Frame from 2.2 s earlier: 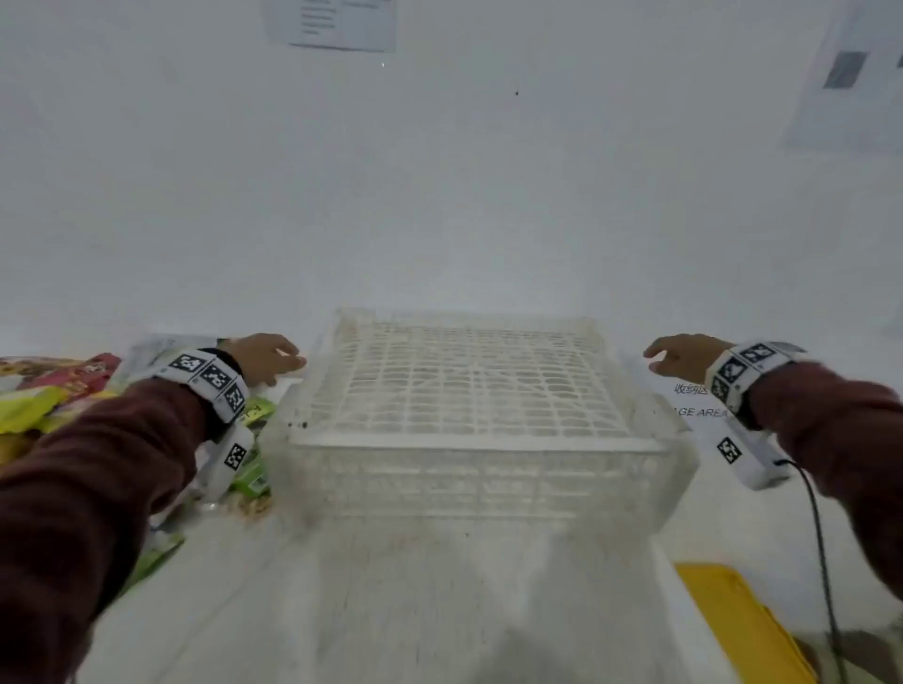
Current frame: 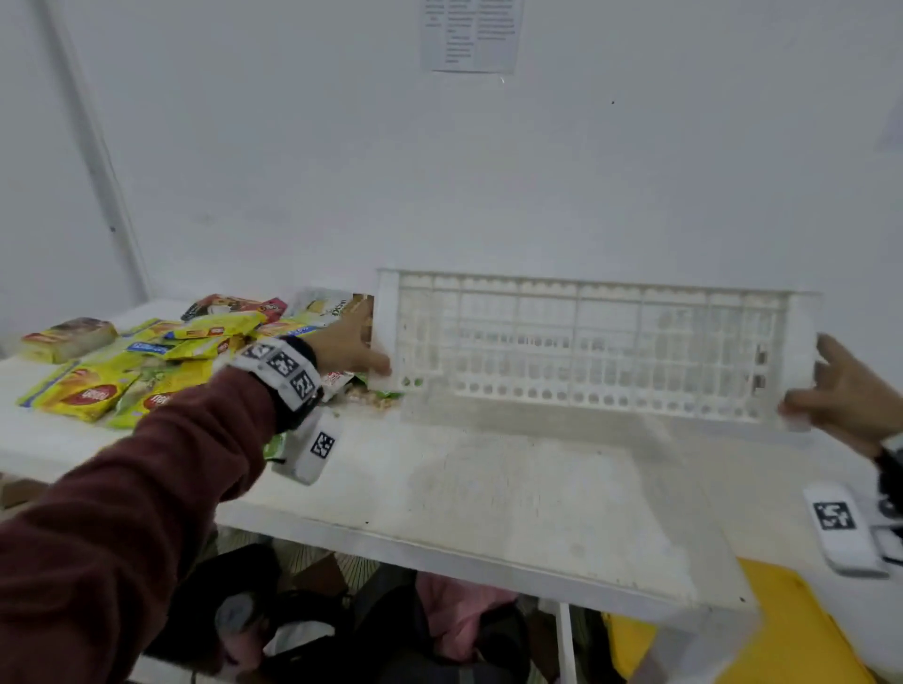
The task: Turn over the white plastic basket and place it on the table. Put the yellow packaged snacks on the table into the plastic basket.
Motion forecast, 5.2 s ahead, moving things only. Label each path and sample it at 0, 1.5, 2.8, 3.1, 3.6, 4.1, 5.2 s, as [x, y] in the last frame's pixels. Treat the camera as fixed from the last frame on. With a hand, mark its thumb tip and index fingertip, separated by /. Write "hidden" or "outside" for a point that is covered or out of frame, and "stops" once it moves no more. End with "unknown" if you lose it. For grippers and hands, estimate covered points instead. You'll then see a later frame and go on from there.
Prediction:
white plastic basket: [590, 348] [549, 400] stops
yellow Nabati wafer pack: [219, 324] [219, 324] [231, 325] [242, 321] [191, 319] [221, 305] [248, 318]
yellow Nabati wafer pack: [205, 347] [205, 347] [205, 347] [203, 353] [172, 353] [196, 341] [205, 353]
yellow Nabati wafer pack: [289, 329] [289, 329] [263, 325] [245, 348] [197, 351] [270, 326] [285, 334]
left hand: [388, 371]/[392, 317] [182, 325]/[182, 310] [206, 330]/[211, 333] [215, 325]/[220, 337] [178, 327]/[181, 333] [211, 315]/[216, 324] [227, 323]/[229, 331]
right hand: [778, 407]/[781, 346] [386, 319]/[428, 294] [257, 329]/[271, 335] [240, 352]/[254, 352] [194, 352]/[215, 353] [248, 332]/[296, 332] [275, 337]/[296, 342]

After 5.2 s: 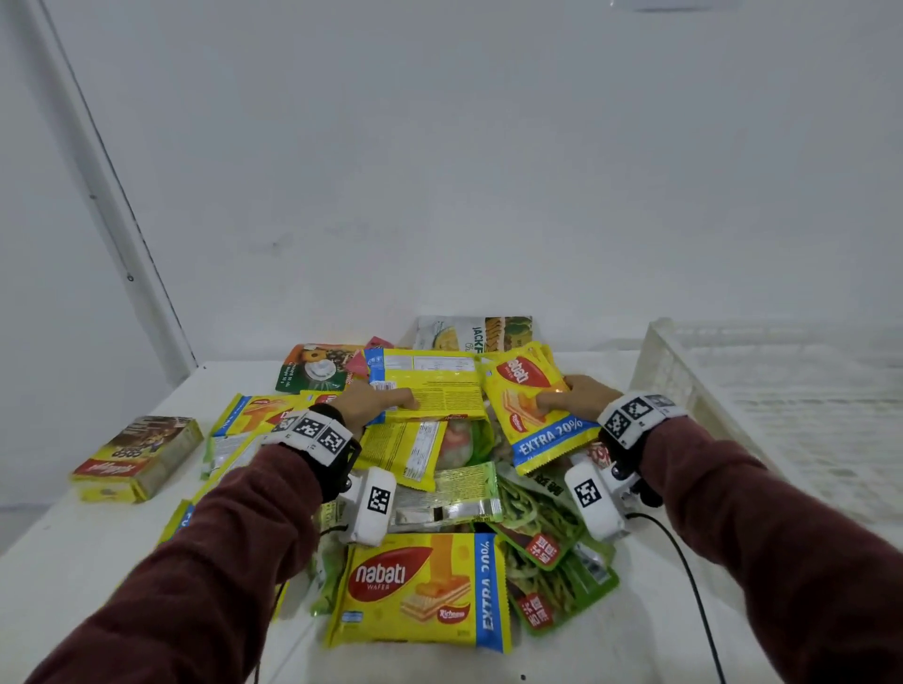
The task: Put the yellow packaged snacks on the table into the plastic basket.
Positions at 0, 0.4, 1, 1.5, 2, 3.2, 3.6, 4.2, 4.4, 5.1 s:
yellow Nabati wafer pack: [427, 384] [469, 266] outside [877, 438] [902, 471] [855, 513] stops
yellow Nabati wafer pack: [401, 450] [437, 344] [874, 343] [803, 473] [813, 491] [820, 359] [803, 372] [791, 420] [791, 437] [848, 410]
yellow Nabati wafer pack: [536, 406] [612, 291] outside outside outside outside outside outside outside outside
clear packet with green and red print: [463, 443] [511, 347] outside [884, 492] hidden hidden hidden outside stops
left hand: [431, 401]/[397, 405] [457, 297]/[450, 288] outside/[861, 291] [864, 443]/[786, 417] [844, 490]/[887, 421] [835, 363]/[801, 375] [778, 365]/[785, 364] [794, 411]/[785, 392] [803, 392]/[839, 408] [820, 391]/[796, 372]
right hand: [533, 414]/[535, 411] [602, 293]/[604, 301] outside outside outside [832, 453]/[765, 416] [901, 477]/[827, 455] outside stops

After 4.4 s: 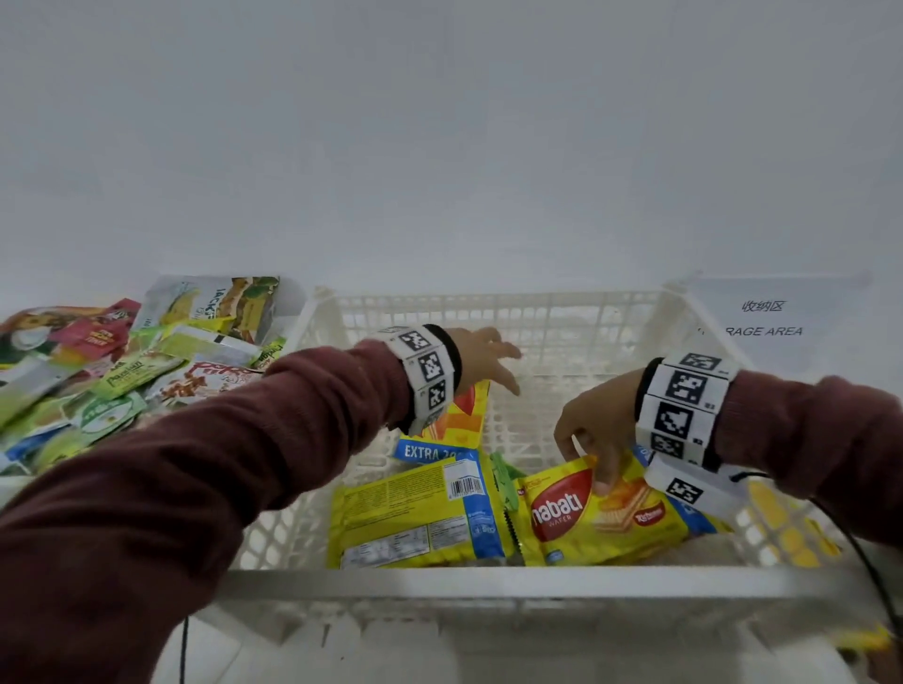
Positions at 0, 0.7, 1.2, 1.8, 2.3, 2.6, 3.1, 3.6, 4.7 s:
yellow Nabati wafer pack: [420, 516] [420, 516] [420, 516] [420, 516] [420, 516] [415, 515] [427, 486] [416, 344] [418, 316]
yellow Nabati wafer pack: [449, 420] [479, 396] [431, 409] [413, 394] [399, 396] [389, 397] stops
yellow Nabati wafer pack: [607, 511] [607, 511] [605, 511] [526, 379] [496, 400] [484, 403] [484, 403] [484, 403] hidden
yellow Nabati wafer pack: hidden hidden hidden [626, 506] [626, 506] [624, 510] [615, 480] [545, 381] [503, 393]
left hand: [465, 371]/[517, 387] [473, 372]/[476, 347] [442, 429]/[462, 366] [412, 407]/[454, 343] [436, 457]/[462, 417] [435, 495]/[454, 448] [425, 462]/[447, 422] [430, 339]/[445, 320] [425, 316]/[436, 281]
right hand: [588, 486]/[567, 456] [591, 490]/[570, 456] [590, 490]/[568, 459] [530, 355]/[527, 340] [509, 375]/[508, 349] [589, 489]/[552, 458] [606, 472]/[569, 445] [556, 385]/[537, 382] [526, 426]/[477, 360]

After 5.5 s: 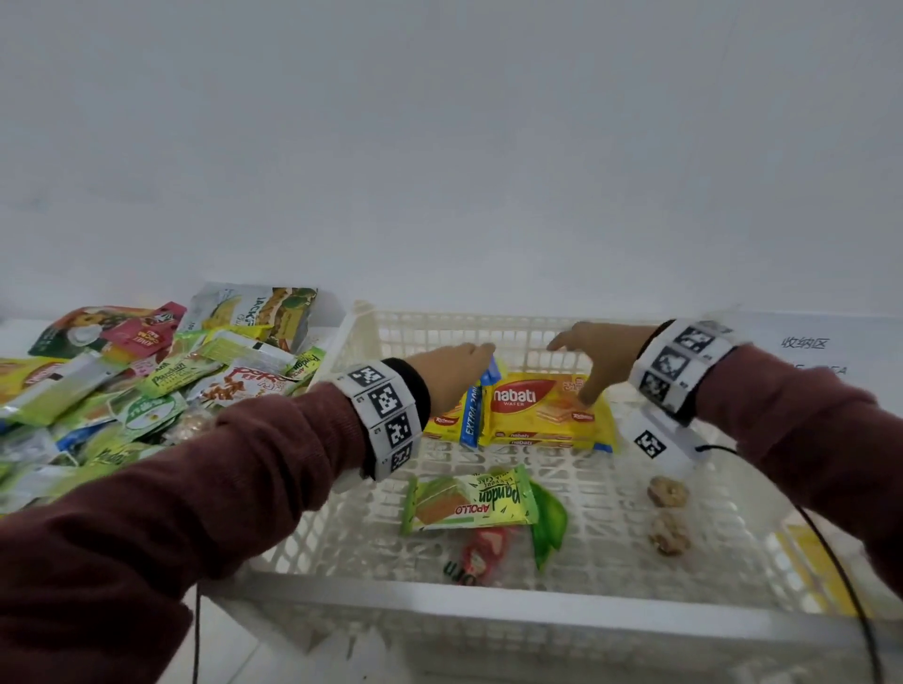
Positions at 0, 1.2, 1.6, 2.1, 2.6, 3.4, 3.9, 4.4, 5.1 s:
yellow Nabati wafer pack: [459, 409] [455, 405] [430, 400] stops
light green Pandan cake packet: [470, 501] [470, 501] [470, 501] [458, 503] [433, 513] [377, 451] [393, 459] hidden hidden
clear packet with green and red print: [505, 539] [505, 539] [505, 539] [505, 539] [505, 539] [505, 539] [505, 539] [503, 534] [653, 436]
left hand: [453, 381]/[488, 353] [436, 446]/[478, 363] [481, 453]/[508, 399] [397, 320]/[401, 298] [349, 361]/[354, 333] [351, 360]/[359, 330] [536, 386]/[539, 369] [521, 531]/[555, 483] [662, 408]/[674, 375]
right hand: [577, 402]/[547, 341] [580, 381]/[552, 313] [587, 378]/[557, 314] [498, 475]/[514, 462] [445, 495]/[459, 456] [423, 473]/[378, 459] [590, 352]/[559, 344] [644, 370]/[629, 357] [725, 364]/[738, 321]

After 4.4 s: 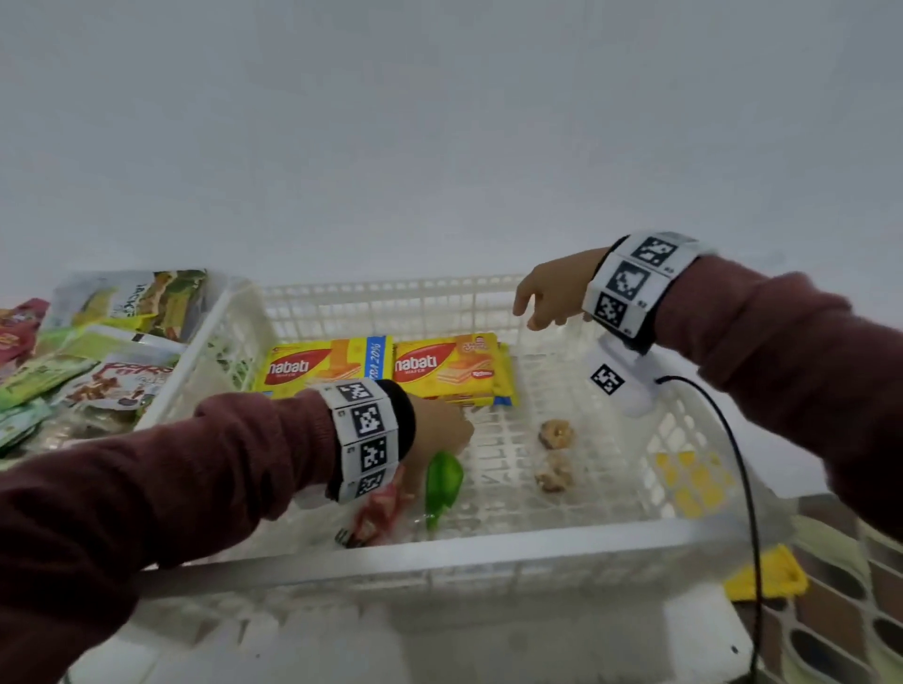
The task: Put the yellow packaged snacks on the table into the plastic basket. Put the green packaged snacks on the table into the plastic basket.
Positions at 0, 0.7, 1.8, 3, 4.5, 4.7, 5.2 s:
clear packet with green and red print: [402, 496] [540, 386] [565, 397] [552, 391] stops
clear packet of cookies: [555, 454] [555, 454] [555, 454] [555, 317] hidden hidden hidden
bunch of green snack packets: hidden hidden hidden hidden [6, 495] [11, 488] [13, 429]
left hand: [419, 491]/[456, 441] [552, 358]/[565, 325] [590, 394]/[583, 349] [533, 349]/[520, 336] outside/[48, 435] outside/[38, 437] outside/[13, 390]
right hand: [526, 322]/[516, 312] [596, 310]/[611, 268] [609, 316]/[612, 287] [585, 306]/[589, 275] outside/[8, 437] [13, 547]/[35, 434] [71, 444]/[95, 402]

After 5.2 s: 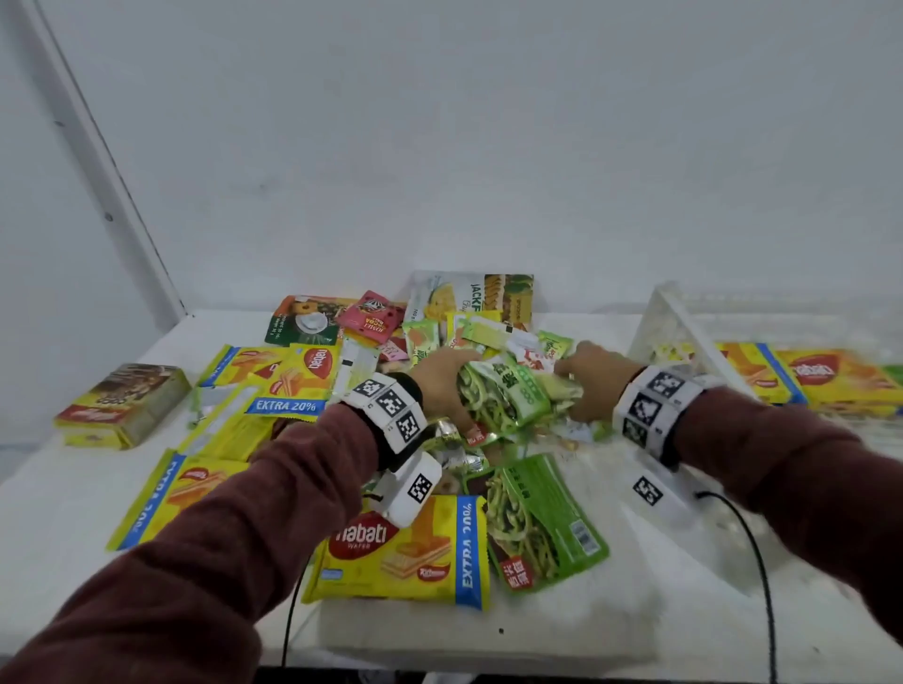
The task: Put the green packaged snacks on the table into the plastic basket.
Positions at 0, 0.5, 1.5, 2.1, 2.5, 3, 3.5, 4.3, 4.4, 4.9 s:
bunch of green snack packets: [508, 395] [485, 393] [492, 318] outside outside [902, 471] [876, 482] stops
light green Pandan cake packet: hidden hidden [552, 308] outside outside outside outside [899, 394] [899, 389] [821, 380]
pale green and white snack packet: hidden hidden hidden hidden hidden [840, 487] [840, 487] [844, 489] [833, 492] outside
left hand: [473, 433]/[474, 363] [449, 429]/[462, 374] [453, 359]/[468, 305] [882, 316]/outside outside outside outside/[896, 366] [826, 467]/[813, 461] [812, 476]/[798, 465] [863, 325]/[892, 313]
right hand: [572, 411]/[558, 378] [543, 402]/[489, 338] [567, 343]/[542, 309] outside outside outside outside outside outside/[899, 362] [829, 357]/[837, 361]

